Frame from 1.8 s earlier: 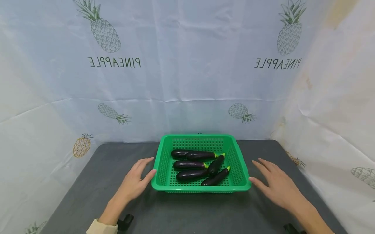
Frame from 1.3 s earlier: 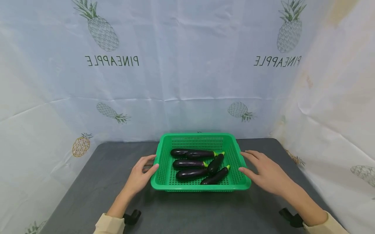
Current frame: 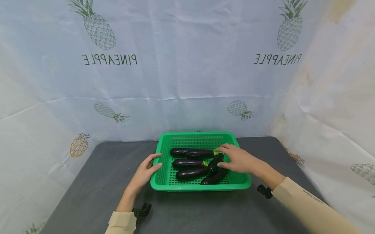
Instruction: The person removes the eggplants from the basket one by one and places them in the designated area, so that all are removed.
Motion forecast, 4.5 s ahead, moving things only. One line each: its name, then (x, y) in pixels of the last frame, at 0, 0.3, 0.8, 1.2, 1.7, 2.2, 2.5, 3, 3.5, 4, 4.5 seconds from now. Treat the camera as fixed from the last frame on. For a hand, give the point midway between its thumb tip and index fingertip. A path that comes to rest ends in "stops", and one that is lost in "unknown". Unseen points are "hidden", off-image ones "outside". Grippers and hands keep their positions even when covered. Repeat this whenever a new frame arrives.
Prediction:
dark purple eggplant: (216, 162) (216, 162) (214, 164) (213, 166) (212, 166) (211, 167) (211, 167) (212, 166) (215, 164) (218, 160) (225, 153)
right hand: (217, 160) (215, 163) (212, 168) (210, 170) (207, 170) (205, 173) (203, 173) (204, 171) (208, 169) (211, 164) (220, 157)

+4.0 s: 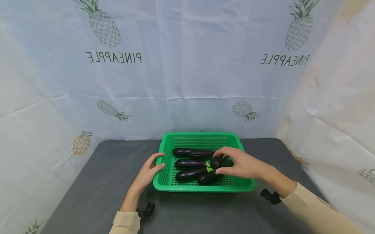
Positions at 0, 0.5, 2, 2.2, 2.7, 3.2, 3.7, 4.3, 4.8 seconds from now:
dark purple eggplant: (225, 163) (232, 156) (261, 155) (261, 159) (262, 163) (267, 175) stops
right hand: (216, 166) (225, 159) (254, 156) (254, 160) (253, 164) (253, 159) (254, 149) (245, 147) (230, 156)

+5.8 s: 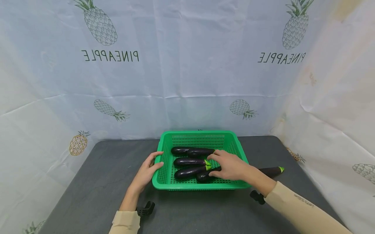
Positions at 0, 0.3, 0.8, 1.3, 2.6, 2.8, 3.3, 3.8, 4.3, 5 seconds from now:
dark purple eggplant: (210, 175) (210, 175) (209, 174) (209, 175) (219, 160) (224, 157) (235, 151) (246, 150) (257, 148) (261, 151)
right hand: (209, 170) (206, 174) (205, 178) (205, 180) (213, 163) (217, 160) (229, 154) (241, 153) (252, 149) (257, 152)

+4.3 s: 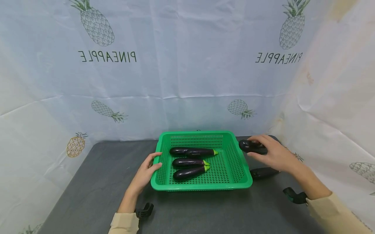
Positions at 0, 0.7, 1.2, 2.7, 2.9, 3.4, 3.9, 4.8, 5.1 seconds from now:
dark purple eggplant: (255, 148) (259, 151) (259, 157) (259, 162) stops
right hand: (250, 149) (255, 152) (255, 158) (256, 155) (255, 151) (243, 143) (225, 139) (200, 142) (197, 146)

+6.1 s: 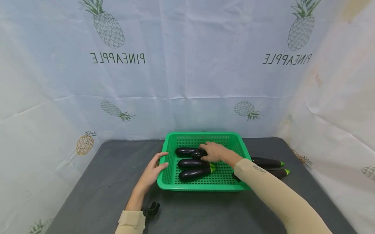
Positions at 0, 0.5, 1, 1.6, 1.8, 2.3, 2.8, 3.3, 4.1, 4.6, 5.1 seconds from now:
dark purple eggplant: (205, 154) (205, 151) (205, 146) (209, 141) (214, 140) (230, 140) (246, 142) (261, 145) (279, 166) (279, 179) (275, 181)
right hand: (199, 156) (199, 153) (200, 149) (205, 143) (211, 142) (227, 142) (243, 144) (258, 147) (275, 167) (274, 183) (272, 186)

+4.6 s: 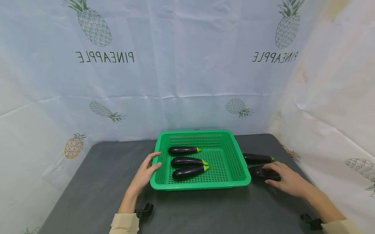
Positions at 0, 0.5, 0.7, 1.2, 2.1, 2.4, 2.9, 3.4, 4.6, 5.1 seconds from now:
left hand: (159, 159) (159, 158) (159, 159) (159, 159) (159, 159) (160, 159) (160, 159) (157, 160) (180, 151) (188, 145)
right hand: (265, 178) (264, 181) (264, 180) (262, 172) (247, 163) (242, 161) (237, 161) stops

